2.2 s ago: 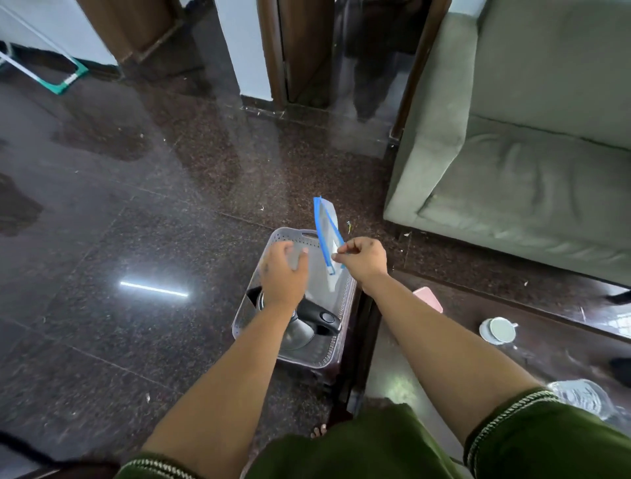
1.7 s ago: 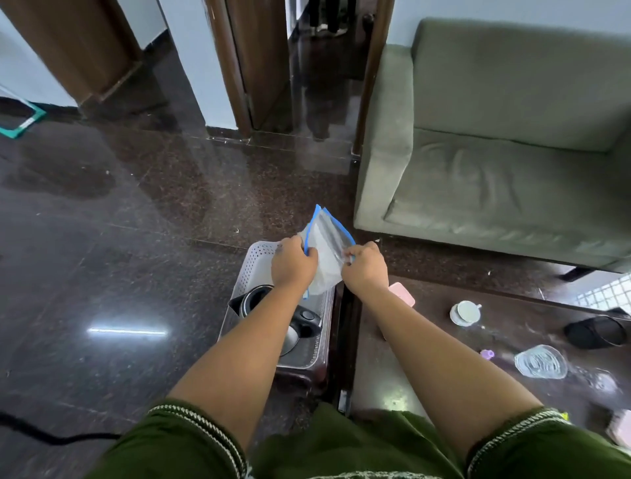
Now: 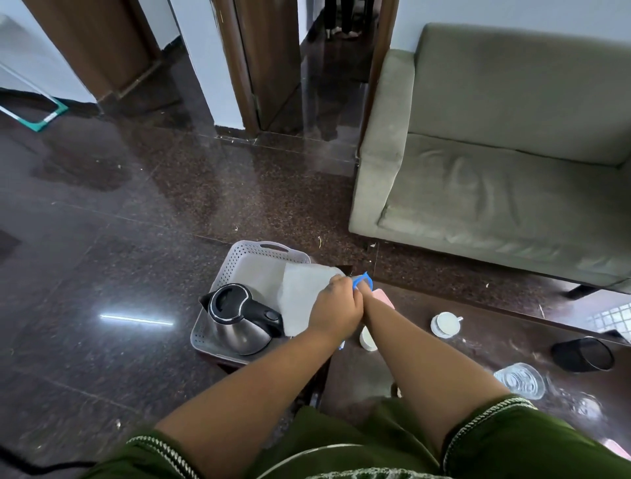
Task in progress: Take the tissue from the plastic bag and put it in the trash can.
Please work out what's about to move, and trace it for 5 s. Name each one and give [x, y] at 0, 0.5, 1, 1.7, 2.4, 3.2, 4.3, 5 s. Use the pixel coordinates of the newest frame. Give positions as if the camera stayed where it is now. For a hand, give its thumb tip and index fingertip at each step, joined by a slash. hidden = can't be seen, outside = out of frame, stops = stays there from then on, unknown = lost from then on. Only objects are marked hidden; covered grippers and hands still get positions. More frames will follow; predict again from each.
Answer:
clear zip bag with blue seal: [311, 294] [339, 282] [297, 264] [265, 246] [251, 246] [253, 275] [278, 268] hidden
white tissue: [304, 294] [322, 282] [305, 266] [358, 253] [271, 274] [278, 277] [445, 320] outside
left hand: [351, 287]/[347, 292] [295, 239]/[270, 238] [246, 241]/[252, 242] [255, 240]/[255, 234] [250, 283]/[253, 261] [251, 293]/[251, 257] [434, 299]/[433, 300] outside

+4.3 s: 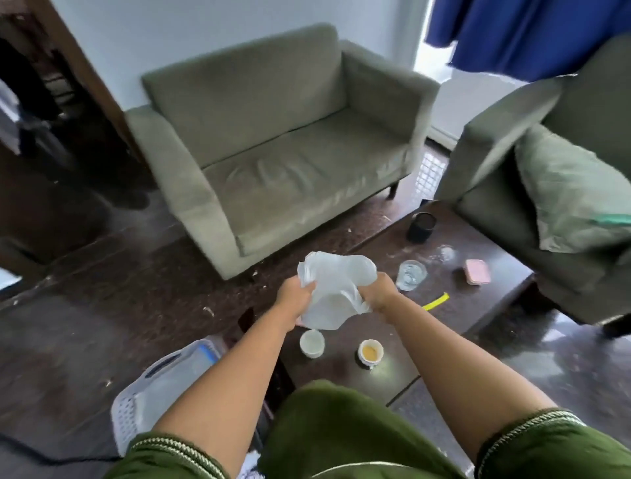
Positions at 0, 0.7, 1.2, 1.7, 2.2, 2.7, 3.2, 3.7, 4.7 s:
white tissue: [335, 286] [523, 261] [486, 215] [450, 208] [430, 190] [420, 202] [420, 213] stops
left hand: [316, 280]/[317, 281] [491, 255]/[501, 257] [466, 223]/[469, 213] [445, 217]/[416, 204] [421, 194]/[416, 202] [414, 211]/[408, 215] [422, 220]/[412, 217] [417, 214]/[407, 209] [418, 240]/[395, 222]
right hand: [348, 287]/[352, 285] [553, 260]/[541, 258] [501, 223]/[502, 194] [469, 212]/[455, 206] [445, 194]/[443, 194] [435, 209]/[427, 206] [428, 219]/[429, 217] [429, 213]/[428, 210] [437, 228]/[432, 206]

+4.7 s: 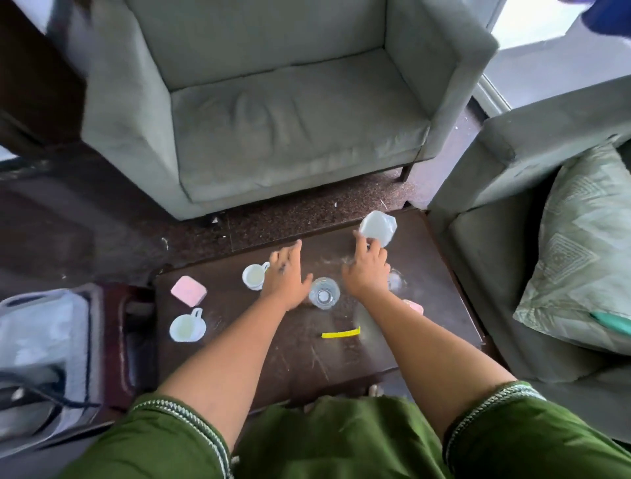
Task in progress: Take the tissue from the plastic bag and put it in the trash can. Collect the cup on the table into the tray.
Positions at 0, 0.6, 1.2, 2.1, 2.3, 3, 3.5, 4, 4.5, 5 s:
white mug with greenish inside: [187, 327] [187, 327] [187, 327] [186, 330] [144, 337] outside outside [9, 328] [10, 330] outside
white cup with tea: hidden [239, 358] [239, 358] [232, 332] [206, 321] [15, 302] [12, 317] [24, 318] [28, 326] [25, 326]
left hand: [311, 272]/[296, 239] [193, 370]/[188, 375] [145, 380]/[131, 346] [182, 341]/[169, 324] [142, 350]/[126, 333] outside outside outside outside outside
right hand: [346, 265]/[356, 233] [251, 357]/[257, 330] [220, 383]/[215, 347] [216, 338]/[231, 323] [181, 331]/[206, 312] outside/[17, 298] outside/[14, 302] outside/[28, 306] [27, 322]/[31, 315] [29, 324]/[33, 310]

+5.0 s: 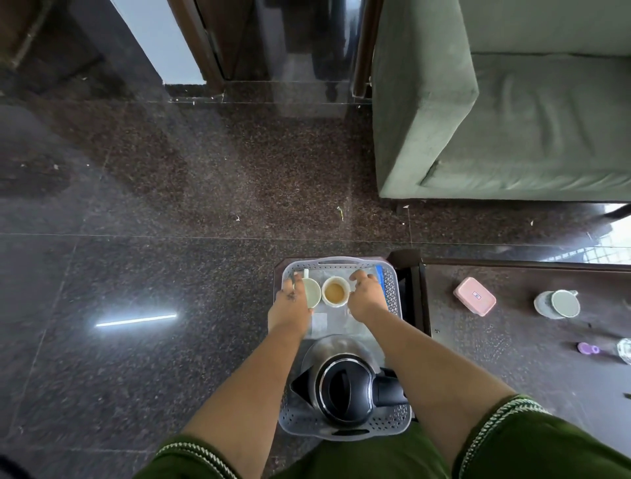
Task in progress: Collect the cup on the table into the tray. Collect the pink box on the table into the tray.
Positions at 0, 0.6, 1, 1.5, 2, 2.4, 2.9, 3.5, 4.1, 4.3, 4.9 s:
white mug: [558, 304] [558, 304] [558, 304] [558, 304] [558, 304] [567, 312] [524, 341] [396, 305] [369, 288] stops
left hand: [309, 307]/[295, 272] [402, 300]/[385, 264] [563, 365]/[536, 361] outside/[624, 355] [566, 327]/[547, 283] [583, 333]/[569, 305] [567, 363]/[533, 340] [385, 312]/[383, 306] [379, 308]/[379, 293] [369, 308]/[372, 293] [460, 287]/[454, 288]
right hand: [362, 296]/[354, 279] [447, 323]/[447, 307] [623, 402]/[623, 387] outside [600, 310]/[585, 307] [600, 316]/[583, 310] [554, 349]/[532, 328] [410, 313]/[410, 299] [386, 296]/[380, 283] [392, 302]/[386, 281] [504, 321]/[497, 310]

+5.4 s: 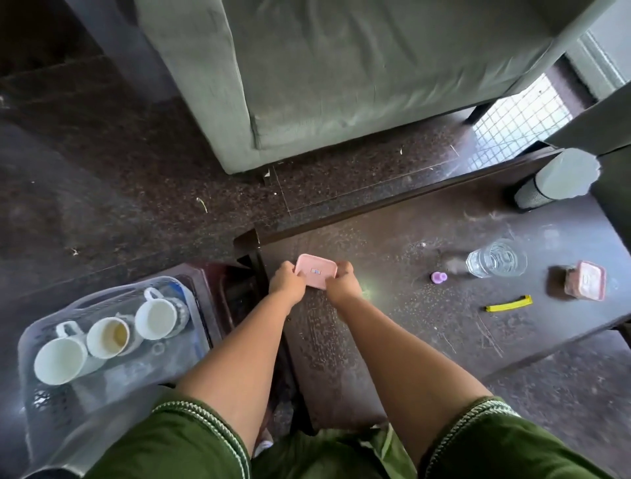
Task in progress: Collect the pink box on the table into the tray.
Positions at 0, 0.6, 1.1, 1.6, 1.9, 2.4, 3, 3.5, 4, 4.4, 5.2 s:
small pink box: [315, 271] [117, 304] [62, 402] [88, 392] [100, 384] [94, 381] stops
small pink box: [586, 281] [586, 281] [586, 281] [586, 281] [586, 281] [586, 281] [586, 281] [586, 281] [590, 282] [618, 259] [206, 296]
left hand: [299, 271]/[293, 273] [65, 316]/[65, 314] [7, 447]/[18, 440] [38, 451]/[40, 405] [45, 439]/[52, 395] outside/[12, 418] [292, 292]/[280, 277] [615, 321]/[600, 286] [588, 277]/[590, 257] [612, 251]/[602, 244] [169, 298]/[162, 294]
right hand: [333, 280]/[335, 266] [132, 299]/[137, 289] [76, 386]/[76, 373] [96, 397]/[115, 388] [106, 395]/[121, 393] [106, 373]/[133, 365] [418, 323]/[409, 316] outside [601, 298]/[598, 299] outside [240, 305]/[241, 282]

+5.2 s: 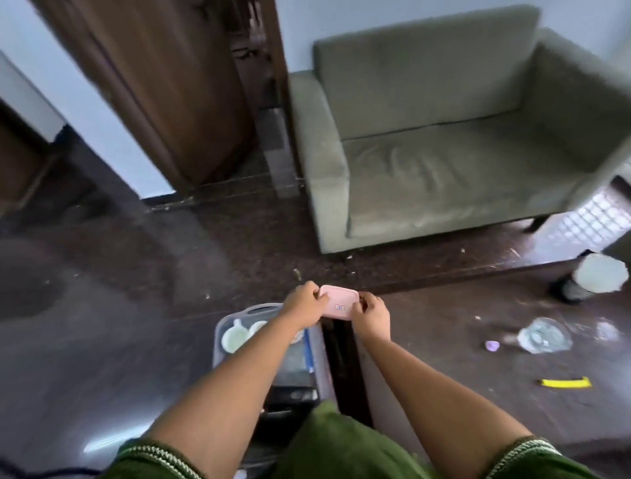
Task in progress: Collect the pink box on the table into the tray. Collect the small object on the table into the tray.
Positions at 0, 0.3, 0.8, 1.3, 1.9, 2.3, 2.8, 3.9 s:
small pink box: [338, 302] [294, 330] [296, 348] [293, 353] [292, 352] [294, 352] [298, 359] [298, 359]
left hand: [326, 296]/[318, 297] [274, 329]/[279, 335] [270, 352]/[276, 355] [275, 365]/[274, 363] [278, 370]/[276, 372] [285, 359]/[283, 367] [336, 319]/[332, 325] [478, 351]/[468, 339]
right hand: [358, 306]/[357, 298] [313, 327]/[314, 320] [307, 350]/[310, 339] [305, 354]/[308, 345] [299, 355]/[304, 354] [302, 358]/[307, 349] [369, 327]/[372, 322] [502, 359]/[486, 351]

